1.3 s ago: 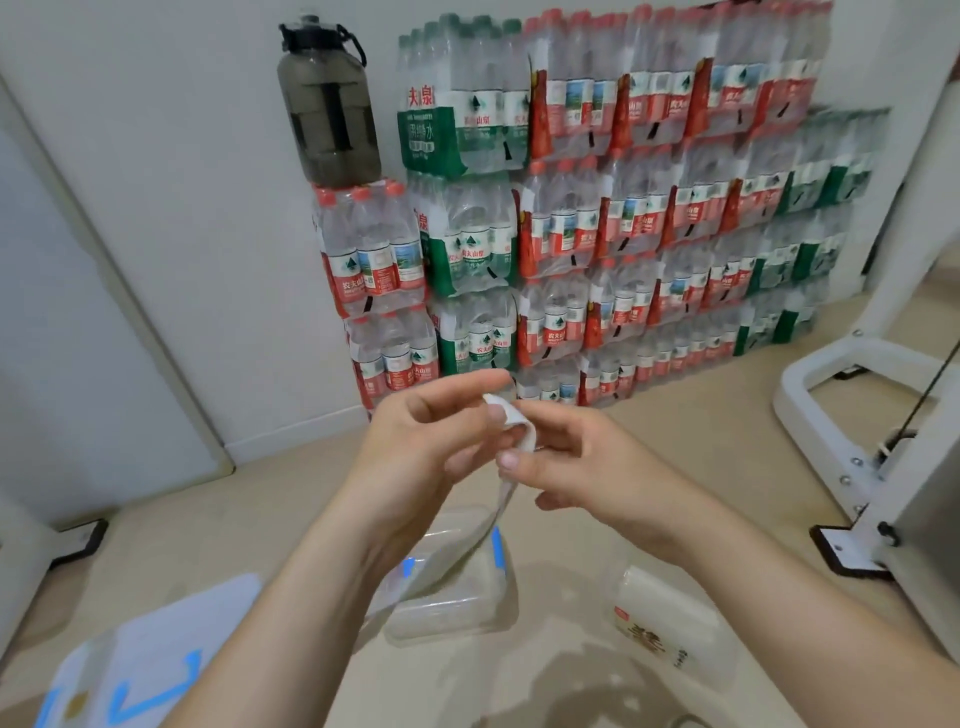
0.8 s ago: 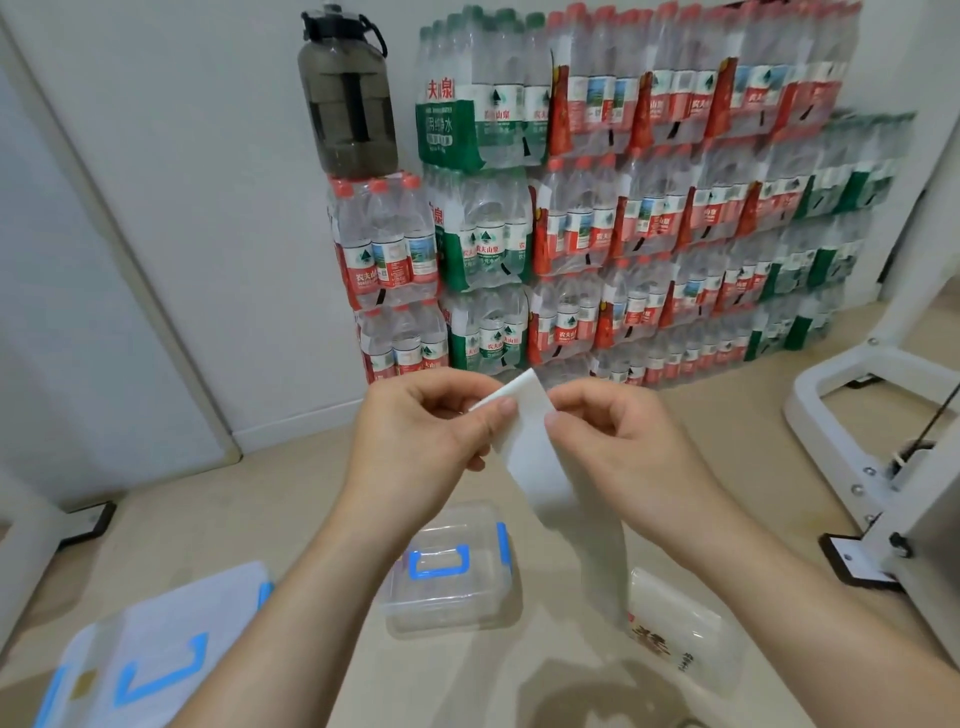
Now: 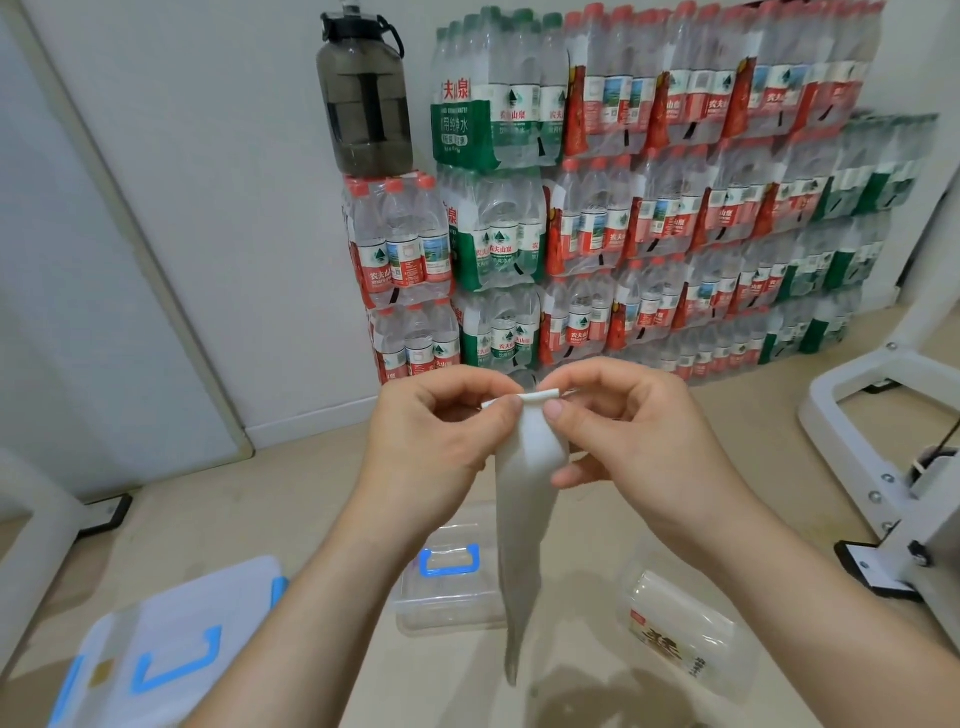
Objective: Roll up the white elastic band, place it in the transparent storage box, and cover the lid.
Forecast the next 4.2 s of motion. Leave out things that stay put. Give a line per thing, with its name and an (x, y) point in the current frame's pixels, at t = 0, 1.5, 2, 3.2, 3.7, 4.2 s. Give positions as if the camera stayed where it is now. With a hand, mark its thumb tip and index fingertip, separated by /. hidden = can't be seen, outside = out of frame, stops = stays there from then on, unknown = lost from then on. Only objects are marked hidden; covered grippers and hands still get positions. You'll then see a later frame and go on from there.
white elastic band: (526, 488) (533, 507) (521, 508) (516, 522) (524, 519) (531, 507)
left hand: (516, 397)/(530, 396) (519, 431)/(514, 414) (505, 429)/(512, 417) (498, 451)/(508, 442) (502, 440)/(512, 435) (520, 449)/(517, 429)
right hand: (541, 405)/(534, 400) (553, 426)/(523, 413) (525, 430)/(519, 416) (512, 440)/(507, 435) (509, 430)/(506, 426) (516, 443)/(512, 427)

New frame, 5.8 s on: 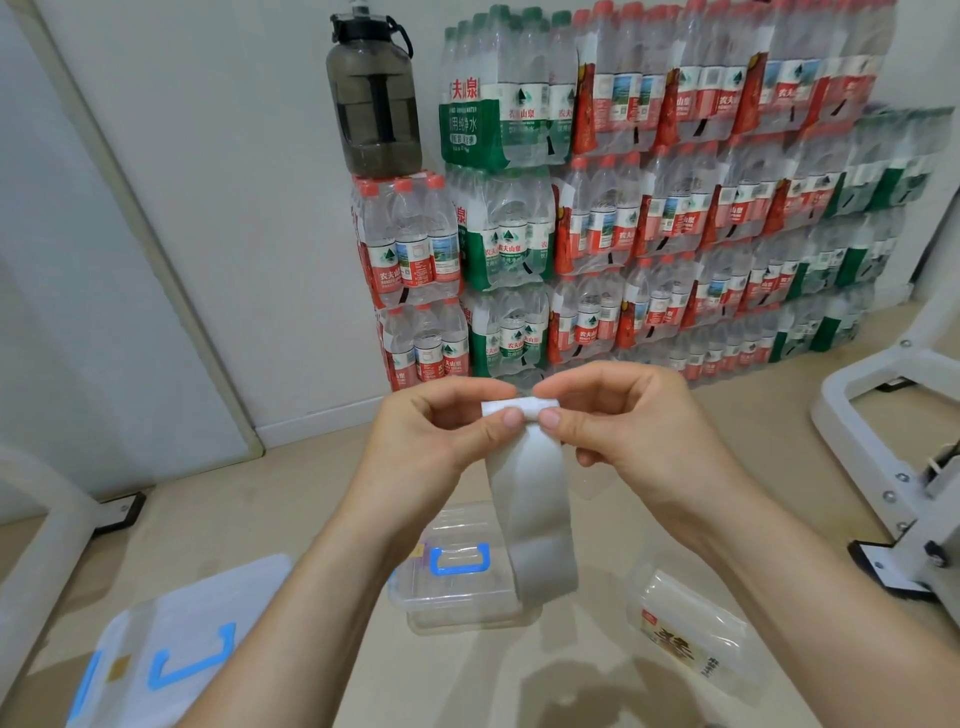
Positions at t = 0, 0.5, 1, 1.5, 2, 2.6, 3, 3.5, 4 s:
white elastic band: (531, 483) (514, 495) (501, 479) (511, 497) (513, 490) (526, 490) (527, 470) (520, 479) (523, 490)
left hand: (527, 415)/(521, 399) (517, 425)/(513, 398) (509, 424)/(507, 405) (513, 423)/(512, 400) (510, 413)/(514, 401) (507, 433)/(511, 408) (502, 411)/(508, 406) (495, 414)/(491, 404) (504, 430)/(508, 402)
right hand: (534, 418)/(530, 398) (525, 414)/(521, 402) (534, 411)/(520, 396) (545, 412)/(533, 404) (529, 426)/(529, 397) (529, 427)/(527, 406) (534, 411)/(536, 390) (524, 397)/(516, 392) (532, 417)/(527, 393)

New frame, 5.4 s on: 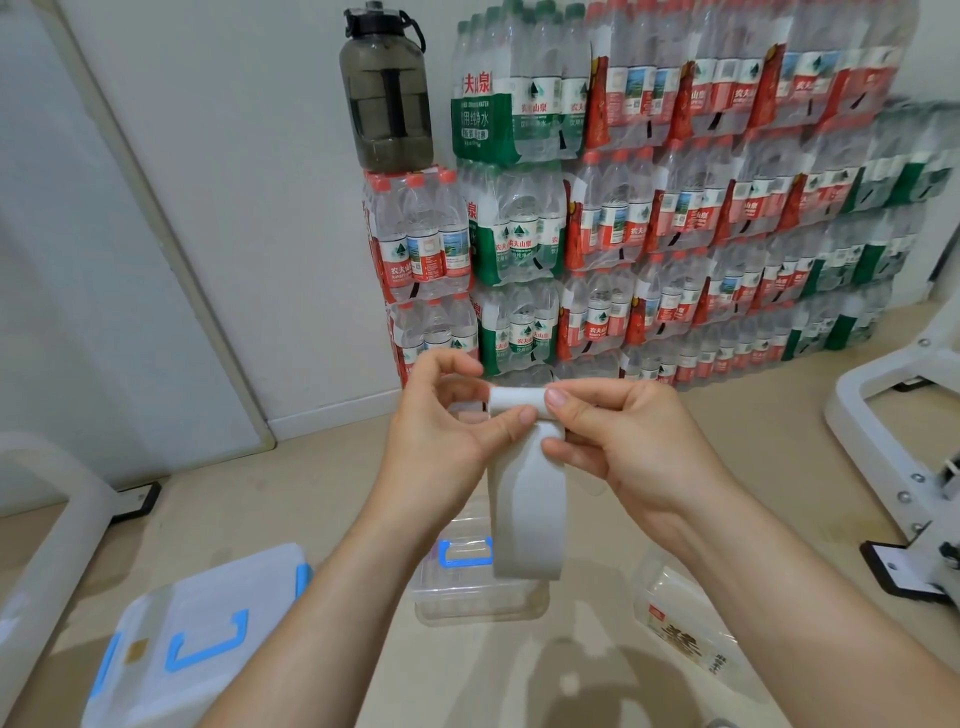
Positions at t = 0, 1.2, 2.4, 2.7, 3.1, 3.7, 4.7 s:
white elastic band: (526, 474) (525, 447) (549, 435) (565, 472) (540, 462) (554, 468) (560, 460)
left hand: (530, 413)/(487, 373) (514, 411)/(518, 383) (534, 429)/(528, 388) (572, 500)/(536, 438) (534, 517)/(506, 430) (553, 525)/(562, 404) (574, 509)/(569, 397)
right hand: (545, 392)/(533, 390) (544, 401)/(542, 372) (553, 391)/(547, 371) (552, 441)/(539, 413) (553, 457)/(537, 439) (547, 443)/(531, 462) (528, 418)/(535, 462)

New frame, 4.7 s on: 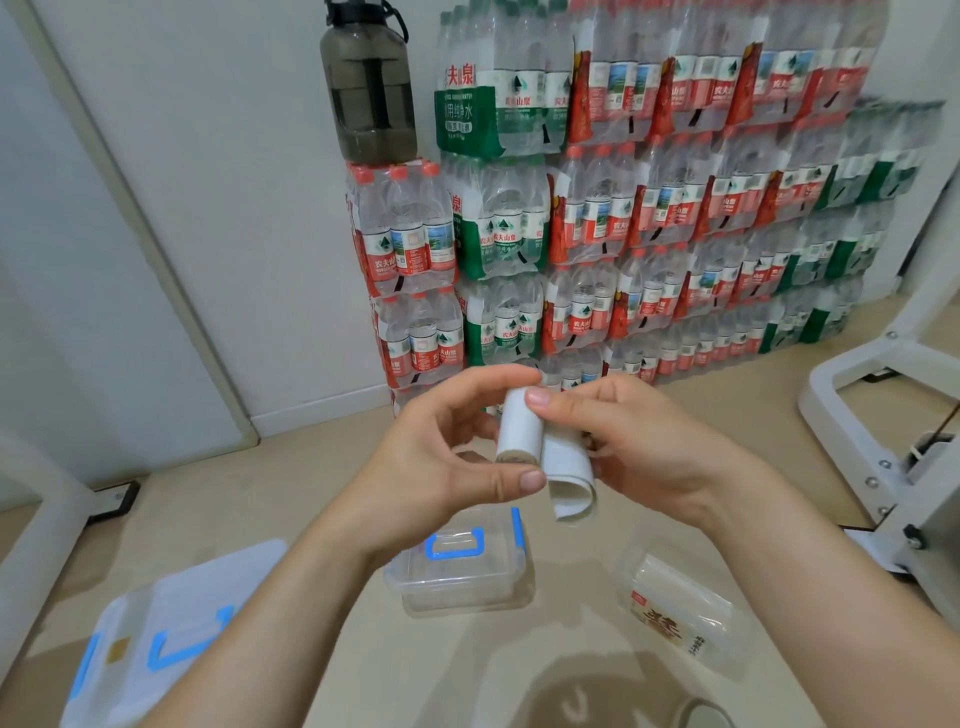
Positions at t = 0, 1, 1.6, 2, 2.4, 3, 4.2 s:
white elastic band: (543, 446) (529, 479) (494, 453) (509, 439) (506, 435) (485, 430) (478, 445)
left hand: (557, 493)/(552, 385) (517, 479)/(569, 415) (513, 501)/(543, 398) (550, 515)/(532, 394) (535, 466)/(520, 413) (493, 427)/(480, 407) (495, 447)/(486, 422)
right hand: (512, 406)/(519, 449) (506, 440)/(511, 457) (486, 430)/(480, 415) (519, 451)/(523, 391) (543, 450)/(536, 404) (519, 446)/(495, 396) (499, 436)/(487, 406)

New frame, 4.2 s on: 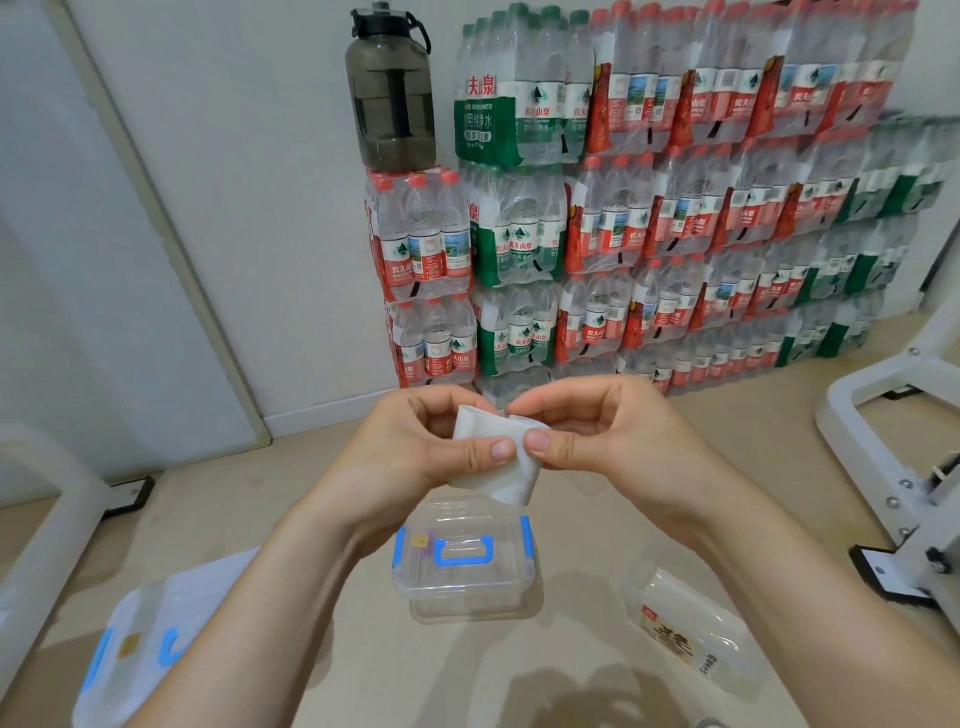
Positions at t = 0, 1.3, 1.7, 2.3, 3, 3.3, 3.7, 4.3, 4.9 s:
white elastic band: (498, 453) (520, 447) (516, 449) (532, 414) (514, 450) (542, 412) (570, 425) outside (840, 476)
left hand: (515, 456)/(506, 431) (523, 460)/(513, 445) (512, 471)/(498, 447) (537, 417)/(523, 400) (573, 460)/(527, 460) (569, 475)/(513, 412) (578, 463)/(541, 426) (794, 501)/(797, 511) (652, 506)/(671, 518)
right hand: (519, 445)/(507, 415) (524, 436)/(524, 419) (520, 446)/(510, 406) (538, 410)/(537, 392) (509, 498)/(502, 408) (519, 433)/(525, 376) (592, 414)/(565, 399) outside (809, 470)/(808, 440)

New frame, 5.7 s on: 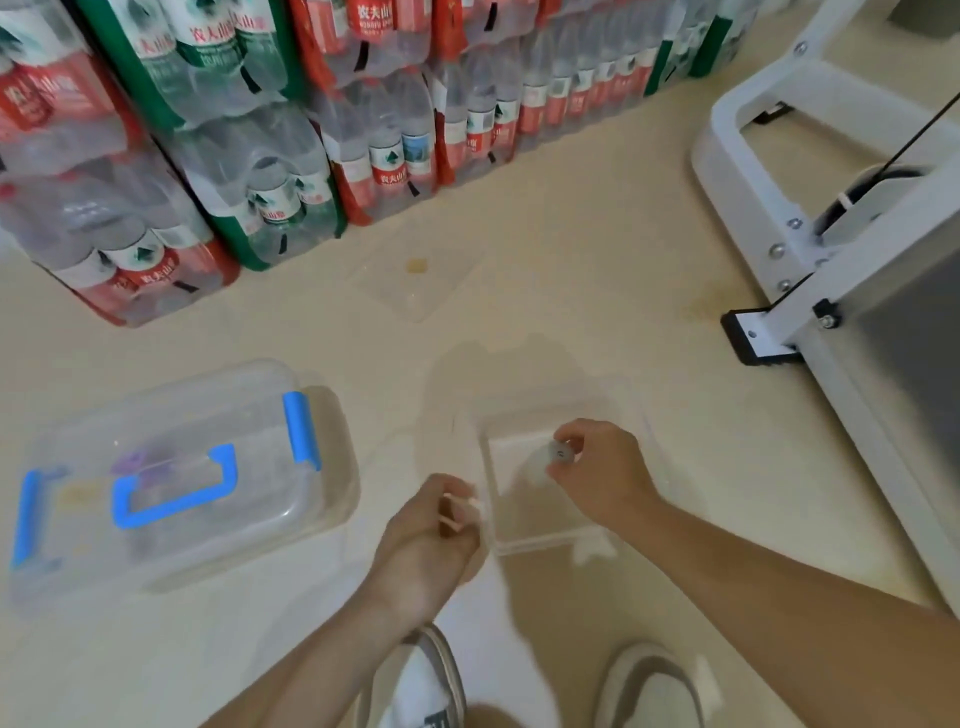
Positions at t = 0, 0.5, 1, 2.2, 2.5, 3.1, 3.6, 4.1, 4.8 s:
white elastic band: (562, 452) (497, 458) (484, 462) (492, 467) stops
transparent lid with yellow sticker: (417, 267) (417, 267) (417, 267) (417, 267) (417, 267) (417, 267) (417, 267) (409, 309) (531, 366)
left hand: (463, 525)/(475, 494) (487, 510)/(462, 416) (487, 509)/(459, 419) (482, 492)/(452, 413) (480, 490)/(450, 416) (396, 359)/(409, 338) (413, 362)/(420, 348) (419, 352)/(427, 336) (398, 328)/(406, 314)
right hand: (554, 464)/(551, 448) (503, 461)/(504, 447) (493, 474)/(482, 463) (500, 460)/(501, 459) (511, 456)/(509, 455) (487, 312)/(478, 319) (477, 339)/(473, 306) (490, 345)/(481, 291) (648, 329)/(654, 365)

